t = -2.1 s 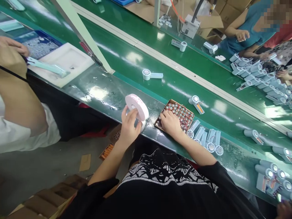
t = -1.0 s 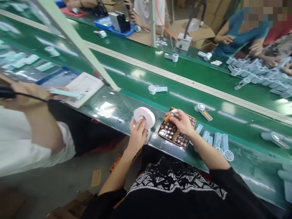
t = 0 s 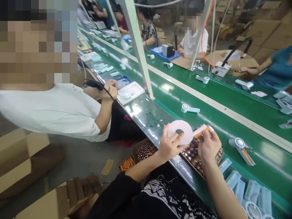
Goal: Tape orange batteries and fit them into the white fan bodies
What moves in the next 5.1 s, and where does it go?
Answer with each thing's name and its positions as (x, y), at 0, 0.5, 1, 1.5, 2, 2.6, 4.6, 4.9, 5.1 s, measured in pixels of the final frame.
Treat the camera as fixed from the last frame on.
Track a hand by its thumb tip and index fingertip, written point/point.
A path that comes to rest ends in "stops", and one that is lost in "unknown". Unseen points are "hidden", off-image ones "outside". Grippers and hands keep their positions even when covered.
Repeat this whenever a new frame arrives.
white tape roll: (179, 132) (170, 127) (166, 126) (162, 126) (159, 125) stops
orange battery: (201, 132) (273, 125) (244, 150) (216, 120) (201, 121) hidden hidden (221, 138) (221, 138)
orange battery: hidden hidden hidden hidden hidden hidden (190, 128) (188, 144) (191, 153)
white fan body: (189, 109) (189, 109) (204, 114) (206, 121) (201, 117) (213, 130) stops
brown cardboard divider: (199, 153) (199, 153) (199, 153) (199, 153) (199, 153) (202, 148) hidden (116, 156) (116, 156)
left hand: (186, 144)/(184, 135) (174, 138)/(173, 132) (195, 117)/(194, 116) (197, 120)/(195, 119) (204, 118)/(201, 117) (191, 144)/(193, 142) (196, 133)/(198, 132) (195, 148)/(197, 148) (195, 159)/(195, 156)
right hand: (202, 129)/(205, 127) (264, 128)/(273, 127) (243, 152)/(249, 143) (212, 121)/(213, 119) (200, 123)/(200, 122) (198, 140)/(199, 134) unknown

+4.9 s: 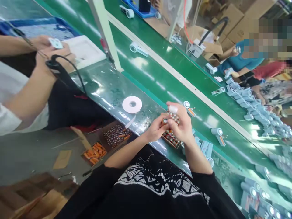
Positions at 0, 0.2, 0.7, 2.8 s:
white tape roll: (132, 104) (132, 104) (132, 104) (124, 105)
orange battery: (165, 122) (169, 130) (152, 147) (161, 130)
orange battery: hidden (173, 151) hidden (172, 130)
left hand: (173, 125)/(173, 125) (172, 135)/(172, 133) (162, 151)/(156, 150) (129, 119)/(129, 110)
right hand: (164, 124)/(159, 112) (173, 142)/(167, 124) (173, 138)/(168, 137) (154, 136)/(153, 129)

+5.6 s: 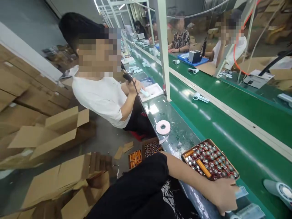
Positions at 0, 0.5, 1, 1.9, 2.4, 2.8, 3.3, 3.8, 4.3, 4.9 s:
white tape roll: (163, 127) (163, 127) (163, 127) (163, 127) (163, 127) (164, 129) (165, 129) (185, 147) (153, 114) (192, 152)
orange battery: hidden hidden (244, 190) (226, 172) (214, 161) (237, 171) (285, 191) stops
orange battery: (203, 168) (203, 168) (203, 168) (203, 168) (203, 168) (203, 168) (203, 168) (203, 168) (203, 168) (232, 178)
white fan body: (240, 193) (231, 184) (219, 170) (219, 165) (214, 156) (236, 164) (283, 181) stops

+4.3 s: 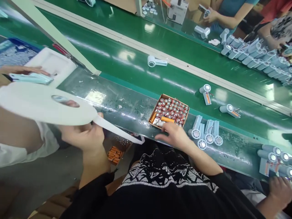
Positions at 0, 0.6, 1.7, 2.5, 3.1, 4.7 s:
white tape roll: (50, 103) (151, 114) (163, 111) hidden hidden (123, 112)
orange battery: (167, 120) (183, 112) (186, 103) (230, 117) (224, 111) (190, 92)
white fan body: (157, 61) (157, 61) (157, 61) (157, 61) (178, 87) (185, 88)
left hand: (104, 112)/(79, 104) (147, 123)/(153, 118) (171, 119)/(166, 113) (172, 76)/(172, 71) (169, 86)/(174, 86) (130, 117)/(131, 109)
right hand: (154, 138)/(158, 130) (181, 116)/(184, 111) (178, 104)/(183, 99) (224, 118)/(232, 115) (218, 113)/(224, 106) (185, 89)/(186, 89)

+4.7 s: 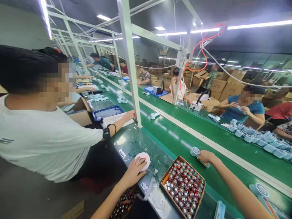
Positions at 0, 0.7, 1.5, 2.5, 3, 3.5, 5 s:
white tape roll: (142, 161) (161, 162) (154, 161) (160, 165) (169, 169) (183, 171) (147, 156)
orange battery: (204, 161) (240, 186) stops
orange battery: hidden hidden hidden (182, 164) (182, 177) (202, 166) hidden
white fan body: (199, 156) (234, 180) stops
white fan body: (220, 210) (220, 210) (220, 210) (220, 210) (220, 210) (220, 210) outside
left hand: (144, 170)/(148, 161) (153, 169)/(161, 165) (159, 170)/(157, 160) (154, 174)/(162, 170) (163, 176)/(170, 174) (192, 185)/(184, 171) outside
right hand: (199, 157)/(200, 157) (168, 185)/(166, 180) (170, 178)/(172, 176) (185, 168)/(185, 163) (181, 170)/(182, 177) (196, 168)/(206, 165) unknown

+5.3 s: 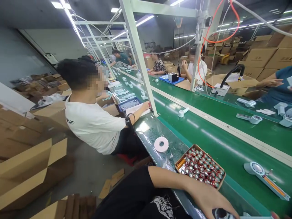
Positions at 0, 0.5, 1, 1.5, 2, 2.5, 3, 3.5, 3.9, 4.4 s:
white tape roll: (161, 144) (161, 144) (161, 144) (161, 144) (161, 144) (161, 144) (161, 144) (160, 140) (160, 140) (172, 149)
orange battery: hidden hidden hidden (231, 143) (221, 147) (223, 150) hidden hidden hidden (230, 163)
white fan body: (228, 214) (213, 201) (222, 155) (216, 146) (218, 148) (219, 149) (221, 149) (224, 151) (226, 153) (228, 157)
left hand: outside (210, 218)/(210, 205) (231, 152)/(229, 152) (214, 143)/(214, 144) (221, 144)/(220, 145) (223, 146)/(223, 146) (227, 148)/(227, 150) (171, 147)/(173, 144) (160, 151)/(163, 144) (166, 153)/(173, 149)

